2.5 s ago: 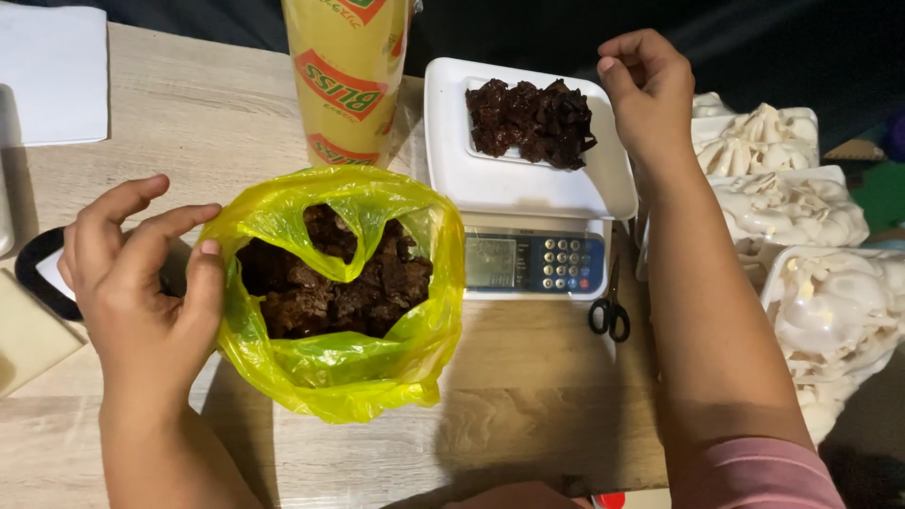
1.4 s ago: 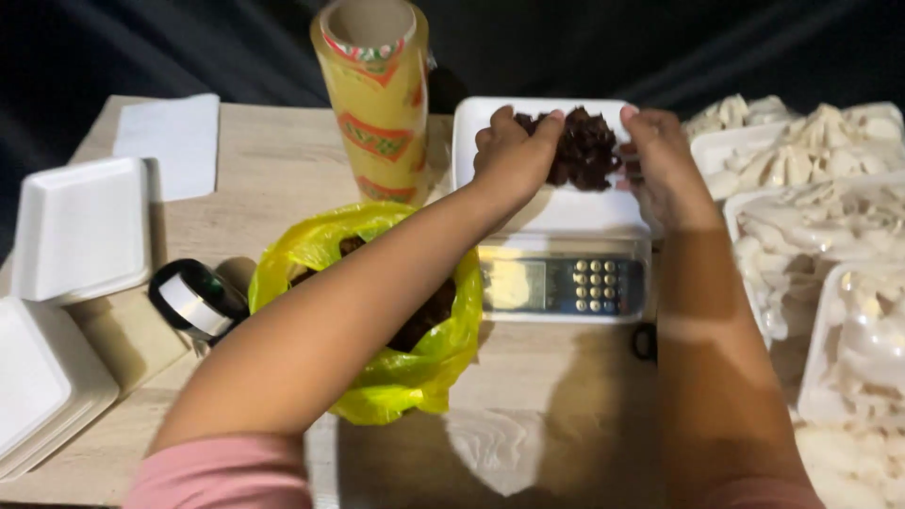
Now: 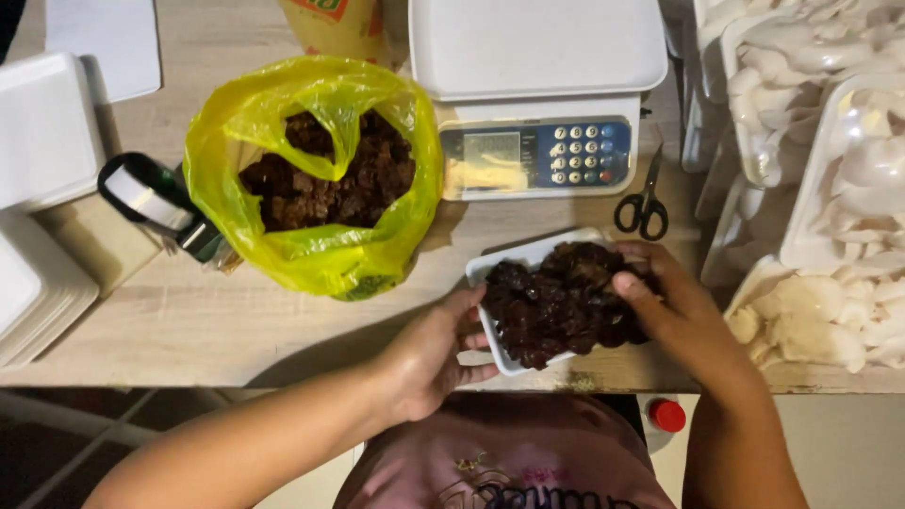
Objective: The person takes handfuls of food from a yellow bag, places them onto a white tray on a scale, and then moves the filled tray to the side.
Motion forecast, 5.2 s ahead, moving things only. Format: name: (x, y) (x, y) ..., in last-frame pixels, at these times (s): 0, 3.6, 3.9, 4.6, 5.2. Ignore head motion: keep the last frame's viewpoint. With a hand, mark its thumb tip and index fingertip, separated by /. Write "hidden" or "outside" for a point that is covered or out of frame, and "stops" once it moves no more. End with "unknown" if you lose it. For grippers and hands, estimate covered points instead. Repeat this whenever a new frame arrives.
white foam tray filled with dark mushrooms: (554, 301) (628, 295) (628, 295) (614, 289) (608, 288)
right hand: (620, 279)/(615, 253) (900, 479)/(891, 452) (686, 372)/(682, 337) (687, 312)/(692, 278) (661, 294)/(659, 263)

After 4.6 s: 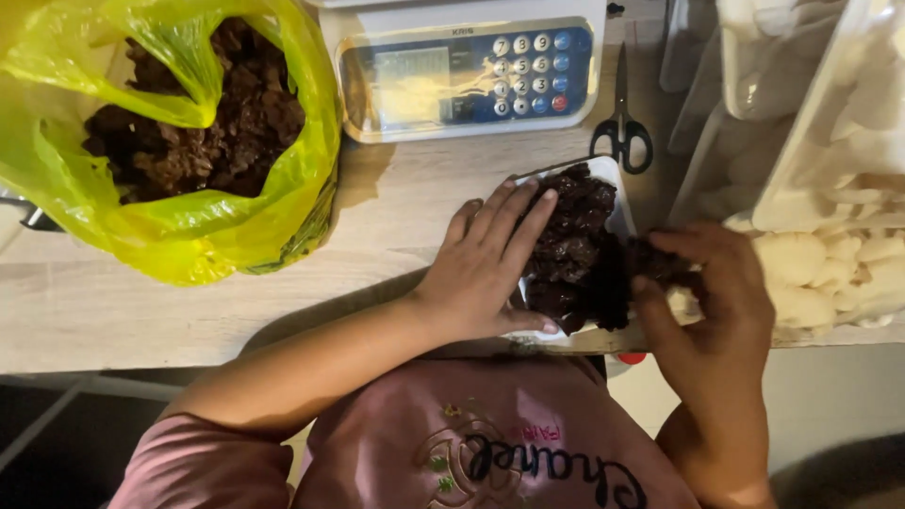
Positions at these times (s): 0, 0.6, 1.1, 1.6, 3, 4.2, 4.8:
white foam tray filled with dark mushrooms: (568, 250) (564, 245) (558, 246) (559, 249) (530, 249) stops
left hand: (557, 334)/(547, 195) (529, 323)/(534, 182) (532, 332)/(525, 178) (507, 330)/(521, 182) (508, 316)/(506, 177) (435, 212)/(435, 234) (463, 229)/(458, 192)
right hand: (648, 281)/(656, 243) (626, 249)/(626, 212) (625, 248)/(620, 203) (646, 264)/(635, 196) (661, 251)/(640, 190) (171, 35)/(171, 28) (134, 68)/(109, 76)

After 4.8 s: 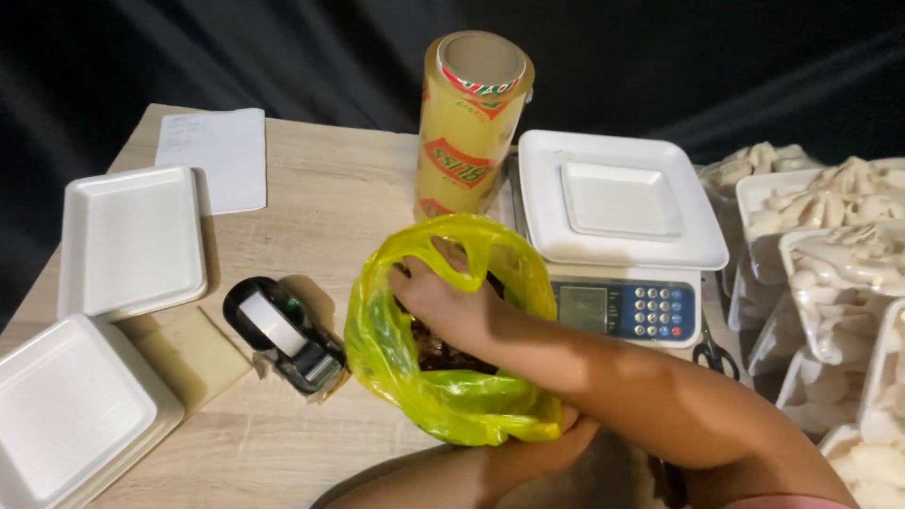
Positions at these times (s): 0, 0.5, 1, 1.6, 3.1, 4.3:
small dark mushroom clump: hidden (646, 186) (608, 161) (598, 182) stops
dark reddish mushroom clump: hidden hidden hidden hidden (561, 294) (629, 189)
left hand: (601, 411)/(594, 379) (616, 400)/(620, 411) (616, 400)/(615, 406) (622, 405)/(625, 407) (623, 411)/(623, 413) (467, 318)/(486, 302)
right hand: (423, 274)/(413, 278) (672, 168)/(666, 157) (616, 147)/(621, 145) (515, 297)/(473, 310) (574, 295)/(546, 241) (618, 214)/(615, 172)

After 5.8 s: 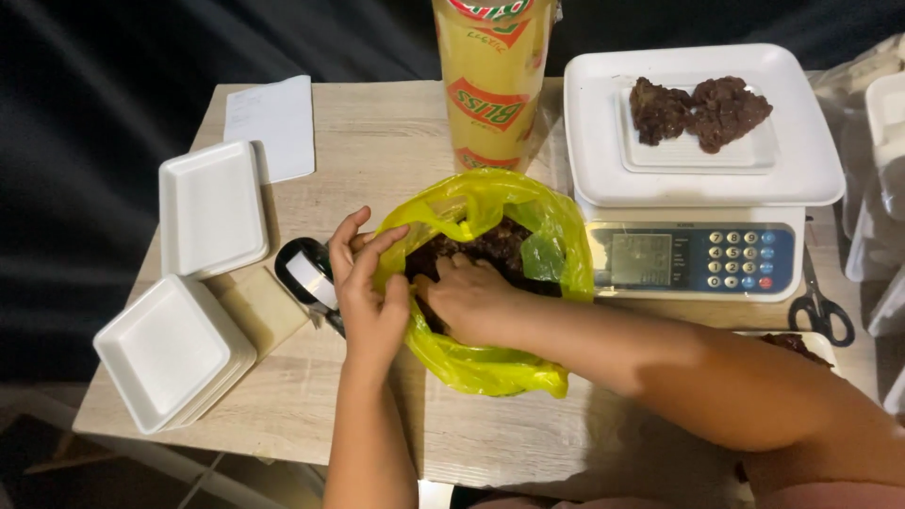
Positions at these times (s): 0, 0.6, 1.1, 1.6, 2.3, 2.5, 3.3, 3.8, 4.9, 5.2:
large brown mushroom clump: hidden (456, 255) (472, 271) (469, 280) (700, 120) (732, 121) stops
left hand: (390, 281)/(403, 229) (375, 281)/(386, 249) (380, 281)/(392, 254) (374, 280)/(380, 261) (344, 284)/(326, 270) (346, 281)/(331, 266) (349, 288)/(331, 271) (366, 279)/(360, 271) (372, 282)/(383, 296) (368, 279)/(380, 292)
right hand: (446, 324)/(443, 300) (462, 263)/(464, 256) (483, 294)/(464, 258) (490, 279)/(468, 246) (734, 106)/(704, 93) (757, 101)/(720, 96) (780, 98)/(768, 87) (665, 213)/(644, 211) (470, 284)/(448, 276) (407, 275)/(387, 263)

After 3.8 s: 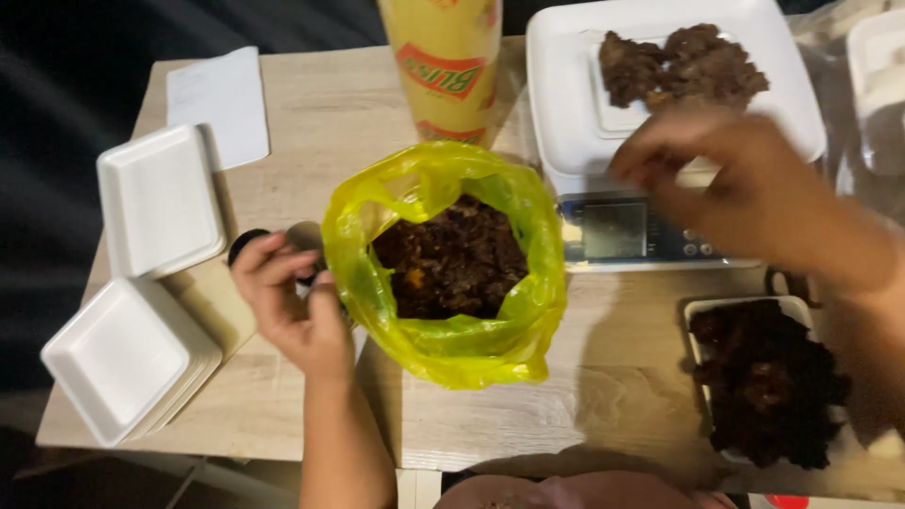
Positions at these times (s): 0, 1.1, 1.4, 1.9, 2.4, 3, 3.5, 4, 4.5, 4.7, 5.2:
small blackish mushroom piece: hidden hidden hidden hidden hidden (639, 107) (624, 109) (624, 111) (616, 110) stops
left hand: (321, 269)/(313, 261) (330, 271)/(341, 286) (326, 268)/(338, 282) (322, 266)/(331, 289) (320, 263)/(332, 289) (312, 276)/(323, 289) (308, 274)/(320, 286) (306, 281)/(315, 286) (334, 271)/(336, 267) (356, 266)/(371, 221) (349, 179)/(350, 180)
right hand: (636, 180)/(614, 179) (442, 263)/(418, 256) (374, 259)/(352, 247) (407, 264)/(389, 246) (419, 256)/(405, 219) (648, 145)/(612, 101) (643, 119)/(627, 101) (632, 107)/(625, 79) (626, 164)/(619, 157) (614, 232)/(591, 228) (505, 336)/(471, 337)

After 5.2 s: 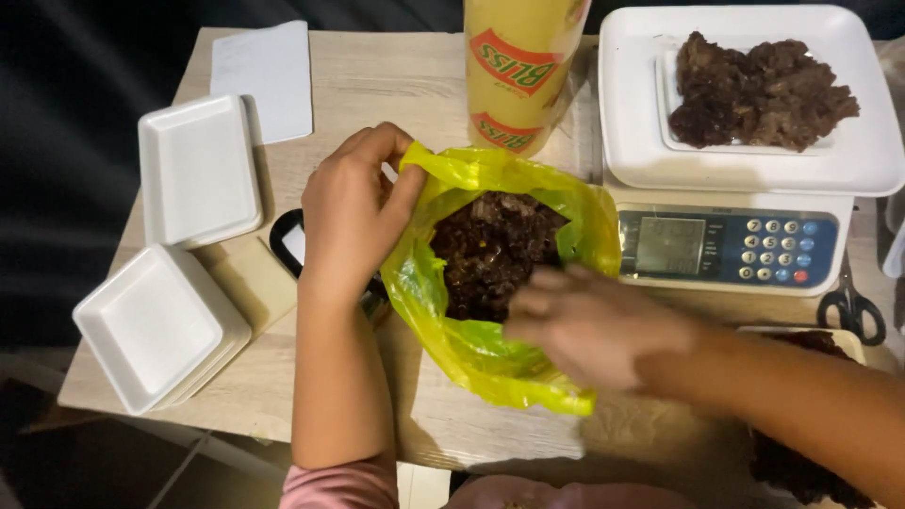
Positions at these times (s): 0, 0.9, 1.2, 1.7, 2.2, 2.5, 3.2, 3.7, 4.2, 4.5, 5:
small brown mushroom piece: hidden hidden hidden (769, 105) (743, 100) (525, 265) hidden hidden hidden hidden hidden
left hand: (417, 167)/(418, 168) (416, 178)/(421, 152) (420, 179)/(424, 152) (425, 184)/(381, 91) (355, 162)/(339, 115) (369, 171)/(368, 133) (366, 170)/(375, 130) (380, 185)/(389, 141) (381, 185)/(393, 144) (389, 197)/(397, 159) (482, 425)/(488, 410)
right hand: (550, 343)/(514, 340) (545, 244)/(533, 228) (519, 296)/(519, 283) (756, 119)/(762, 94) (739, 103)/(737, 88) (541, 284)/(534, 267) (570, 267)/(575, 237) (508, 253)/(494, 233) (525, 246)/(504, 251) (548, 232)/(525, 221) (510, 284)/(495, 299)

